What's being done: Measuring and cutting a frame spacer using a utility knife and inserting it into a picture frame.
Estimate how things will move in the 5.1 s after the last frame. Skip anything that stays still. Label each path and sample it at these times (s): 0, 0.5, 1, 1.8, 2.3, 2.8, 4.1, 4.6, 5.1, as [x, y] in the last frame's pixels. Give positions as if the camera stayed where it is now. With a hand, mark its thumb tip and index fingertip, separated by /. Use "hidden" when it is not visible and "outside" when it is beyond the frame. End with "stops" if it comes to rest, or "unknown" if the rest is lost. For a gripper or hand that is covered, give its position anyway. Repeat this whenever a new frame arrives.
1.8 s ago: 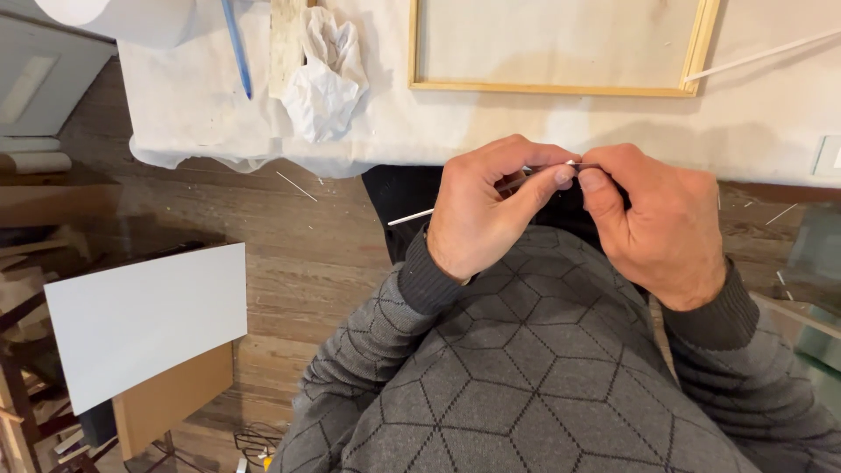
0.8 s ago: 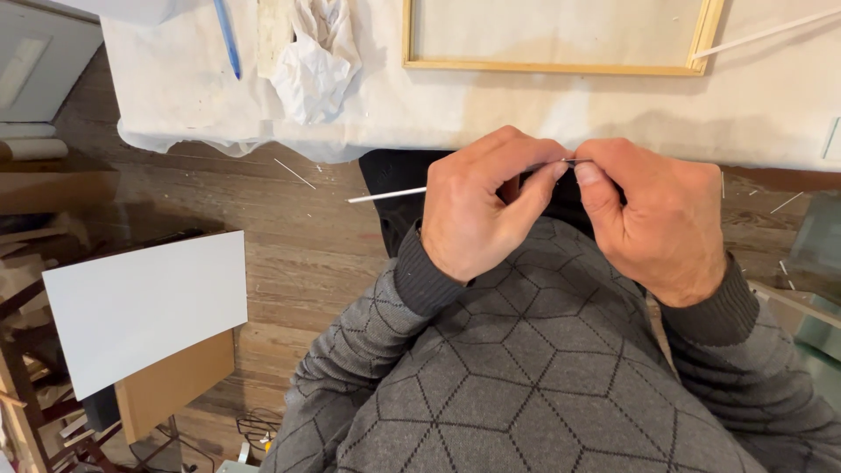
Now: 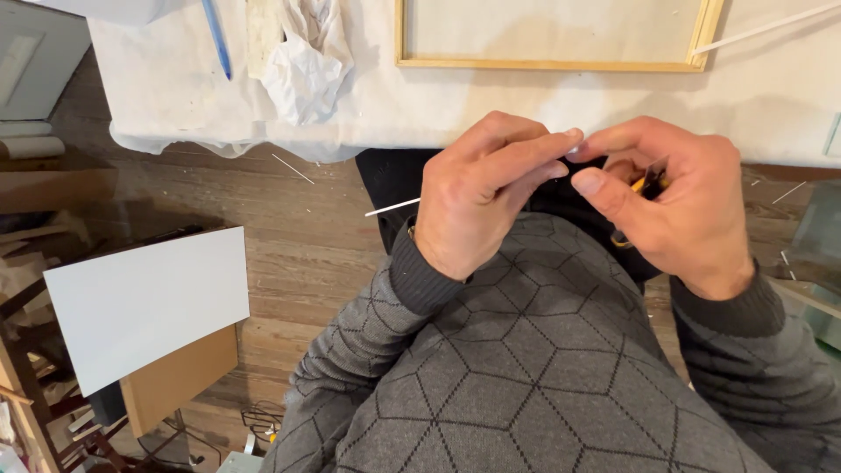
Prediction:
white frame spacer strip: [418, 201] [425, 204] [559, 144] [560, 145] [558, 146] [557, 143] hidden hidden [478, 159]
yellow and black utility knife: [641, 191] [636, 177] [632, 173] [628, 174] [624, 171] [626, 172] hidden [670, 289] [735, 215]
clear backing film strip: hidden hidden hidden hidden hidden hidden hidden [683, 196] [660, 184]
right hand: [584, 176]/[588, 155] [585, 146]/[591, 153] [589, 137]/[593, 148] [583, 139]/[592, 136] [590, 141]/[596, 137] [588, 141]/[592, 131] unknown

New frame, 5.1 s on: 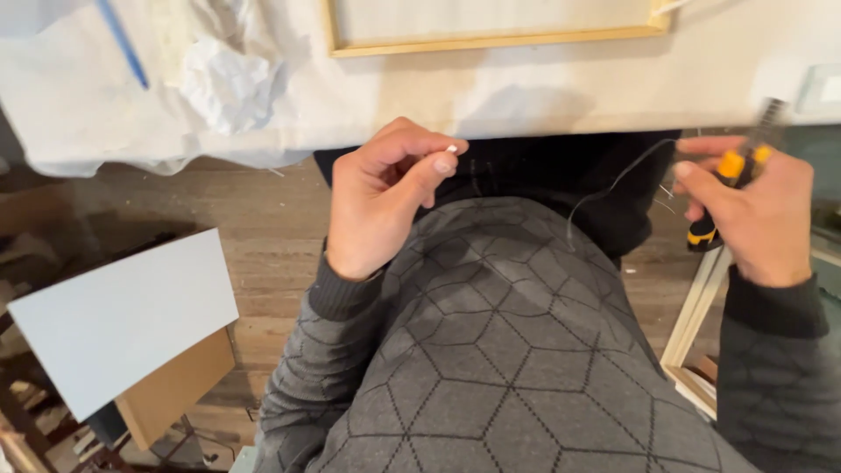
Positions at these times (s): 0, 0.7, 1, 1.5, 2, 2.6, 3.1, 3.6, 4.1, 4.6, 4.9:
white frame spacer strip: [452, 150] [465, 160] [472, 162] [462, 189] [363, 185] [364, 183] [362, 166] [368, 164] [370, 164] [371, 164] [493, 173]
yellow and black utility knife: [731, 177] [725, 164] [687, 174] [609, 194] [581, 194] [544, 194] [542, 204] [544, 212] [547, 211] [547, 211] [644, 199]
clear backing film strip: [650, 151] [653, 138] [590, 210] [590, 147] stops
left hand: [450, 158]/[458, 148] [622, 195]/[616, 186] [601, 203]/[593, 190] [524, 194]/[527, 175] [505, 210]/[506, 187] [504, 199]/[512, 174] [512, 213]/[510, 185] [516, 215]/[515, 186] [517, 216]/[516, 188] [520, 215]/[520, 189] [501, 196]/[498, 176]
right hand: [682, 168]/[685, 149] [673, 170]/[668, 138] [779, 154]/[782, 120] [598, 192]/[602, 169] [527, 183]/[541, 175] [531, 185]/[543, 183] [531, 184]/[535, 182] [532, 191]/[536, 184] [533, 189]/[540, 186] [524, 190]/[536, 185] [723, 134]/[675, 133]

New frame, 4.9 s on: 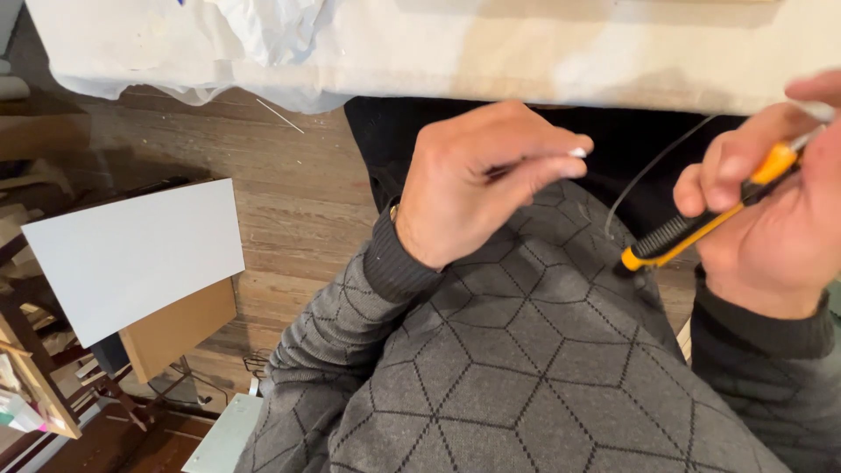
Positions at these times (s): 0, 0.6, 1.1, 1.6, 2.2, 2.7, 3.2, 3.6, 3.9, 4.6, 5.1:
white frame spacer strip: [576, 152] [545, 127] [550, 117] [551, 119] [550, 120] [550, 125] [553, 131] [555, 132] [555, 135] [567, 142] [576, 144]
yellow and black utility knife: [729, 200] [615, 164] [607, 161] [607, 164] [604, 166] [603, 167] [604, 169] [604, 170] [604, 171] [609, 176] [646, 187]
left hand: [580, 178]/[581, 156] [537, 140]/[548, 129] [536, 135]/[547, 128] [540, 134]/[552, 127] [537, 134]/[546, 131] [538, 138]/[550, 131] [542, 143]/[549, 138] [543, 147]/[548, 145] [546, 148]/[548, 148] [556, 155]/[553, 155] [572, 160]/[580, 137]
right hand: outside/[784, 129] [596, 183]/[609, 108] [594, 185]/[600, 109] [593, 192]/[595, 118] [594, 189]/[596, 116] [592, 191]/[588, 122] [594, 194]/[592, 121] [593, 194]/[591, 124] [592, 195]/[593, 124] [591, 190]/[598, 125] [598, 193]/[617, 162]

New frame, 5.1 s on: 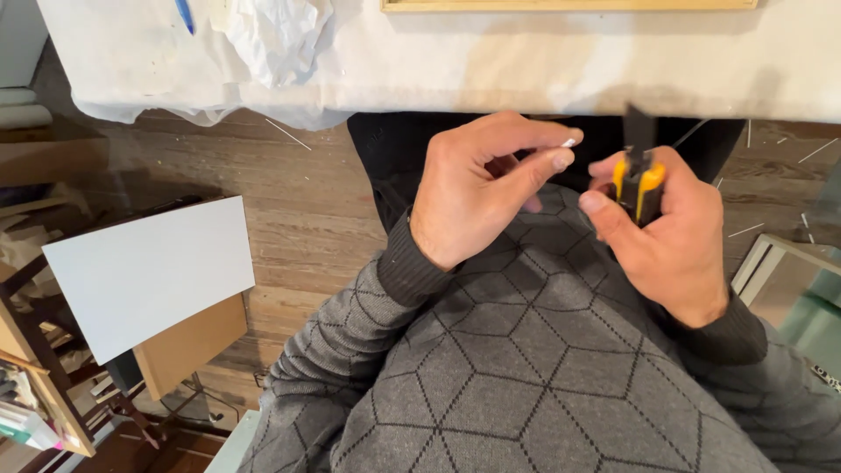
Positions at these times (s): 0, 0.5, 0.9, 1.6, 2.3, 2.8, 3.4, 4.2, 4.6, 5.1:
white frame spacer strip: [566, 143] [430, 110] [437, 104] [437, 193] [445, 144] [451, 140] [454, 140] [564, 150] [556, 140] [556, 131]
yellow and black utility knife: [639, 184] [611, 180] [679, 146] [690, 157] [617, 212] [617, 213] [618, 214] [627, 214] [619, 178] [612, 175]
left hand: [563, 159]/[570, 137] [248, 26]/outside [238, 99]/[155, 92] [585, 181]/[605, 138] [583, 213]/[595, 186] [589, 218]/[603, 188] [590, 219]/[604, 188] [559, 165]/[565, 147] [552, 154]/[560, 142] [548, 148]/[552, 146]
right hand: [592, 191]/[609, 161] [565, 188]/[562, 176] [619, 154]/[646, 131] [613, 162]/[647, 146] [600, 201]/[614, 185] [596, 207]/[610, 184] [591, 201]/[609, 185] [628, 223]/[588, 195] [598, 191]/[612, 132] [601, 191]/[610, 122]

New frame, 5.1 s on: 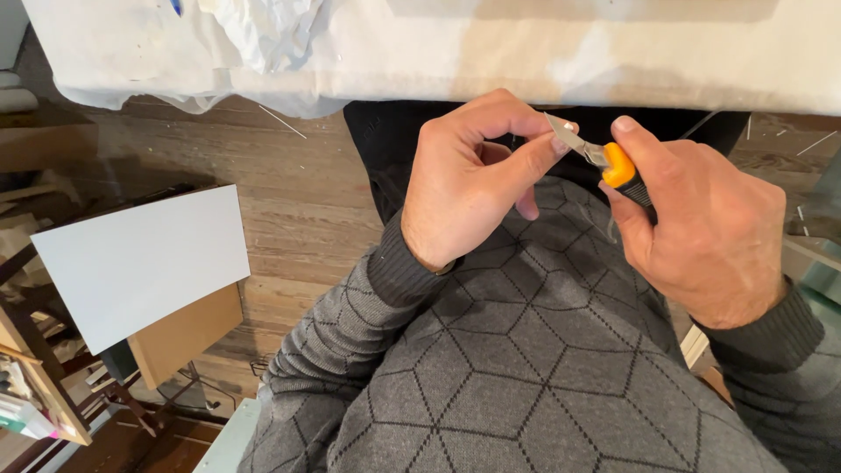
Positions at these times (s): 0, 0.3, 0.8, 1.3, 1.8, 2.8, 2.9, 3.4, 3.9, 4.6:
white frame spacer strip: [568, 126] [568, 128] [570, 130] [569, 135] [568, 142] [501, 175] [405, 216] [556, 137] [453, 133] [530, 38]
yellow and black utility knife: [624, 172] [622, 170] [622, 171] [619, 173] [616, 175] [624, 172] [625, 172] [658, 144] [763, 76] [780, 122]
white frame spacer strip: hidden hidden hidden hidden hidden hidden hidden hidden outside [783, 30]
left hand: [558, 144]/[562, 141] [560, 143]/[567, 138] [564, 143]/[567, 138] [559, 150]/[563, 143] [558, 155]/[563, 152] [564, 153]/[554, 156] [564, 151]/[558, 150] [550, 150]/[545, 137] [253, 59]/[259, 69] [300, 38]/[305, 49]
right hand: [611, 188]/[625, 118] [607, 187]/[621, 118] [604, 188]/[618, 123] [606, 195]/[616, 127] [606, 194]/[614, 127] [615, 179]/[624, 122] [614, 178]/[627, 119] [649, 163]/[671, 115] [692, 168]/[710, 102] [802, 61]/[797, 47]

